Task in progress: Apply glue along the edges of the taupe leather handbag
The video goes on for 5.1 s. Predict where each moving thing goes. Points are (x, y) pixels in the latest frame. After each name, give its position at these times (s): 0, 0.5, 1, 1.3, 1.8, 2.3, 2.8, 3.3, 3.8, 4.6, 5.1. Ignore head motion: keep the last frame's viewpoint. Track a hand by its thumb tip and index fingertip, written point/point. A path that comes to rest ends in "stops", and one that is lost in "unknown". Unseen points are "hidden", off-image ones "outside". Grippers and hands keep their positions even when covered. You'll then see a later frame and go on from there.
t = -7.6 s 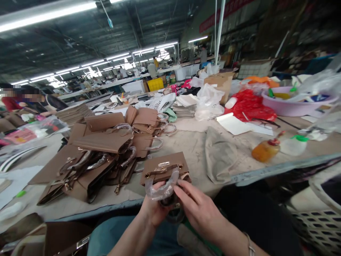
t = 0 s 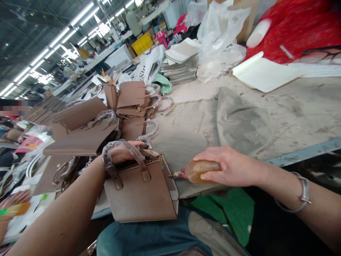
taupe leather handbag: (142, 187) (141, 187) (140, 187) (140, 187) (139, 188) (137, 172) (140, 176) (142, 182) (143, 185) stops
amber glue bottle with red nozzle: (201, 172) (201, 175) (202, 182) (200, 175) (201, 181) (201, 166) (197, 167) (198, 165) (200, 170) (201, 171) (202, 174)
right hand: (202, 174)/(193, 165) (203, 177)/(193, 171) (206, 182)/(195, 177) (203, 177)/(193, 172) (204, 182)/(194, 176) (202, 166)/(194, 157) (196, 167)/(189, 159) (195, 164)/(193, 159) (197, 168)/(195, 165) (197, 166)/(197, 165) (199, 170)/(197, 168)

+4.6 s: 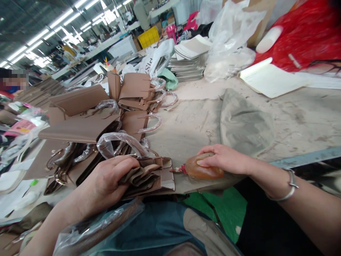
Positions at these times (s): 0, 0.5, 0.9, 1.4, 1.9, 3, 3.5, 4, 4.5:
taupe leather handbag: (145, 178) (145, 177) (145, 175) (145, 176) (144, 179) hidden (145, 185) (145, 191) (145, 197)
amber glue bottle with red nozzle: (202, 168) (202, 171) (201, 169) (200, 164) (201, 169) (202, 171) (204, 174) (206, 175) (205, 179)
right hand: (199, 162)/(197, 162) (200, 167)/(197, 165) (199, 169)/(193, 160) (200, 162)/(195, 155) (200, 167)/(196, 163) (200, 169)/(198, 166) (201, 170)/(198, 166) (204, 173)/(201, 171) (203, 178)/(197, 172)

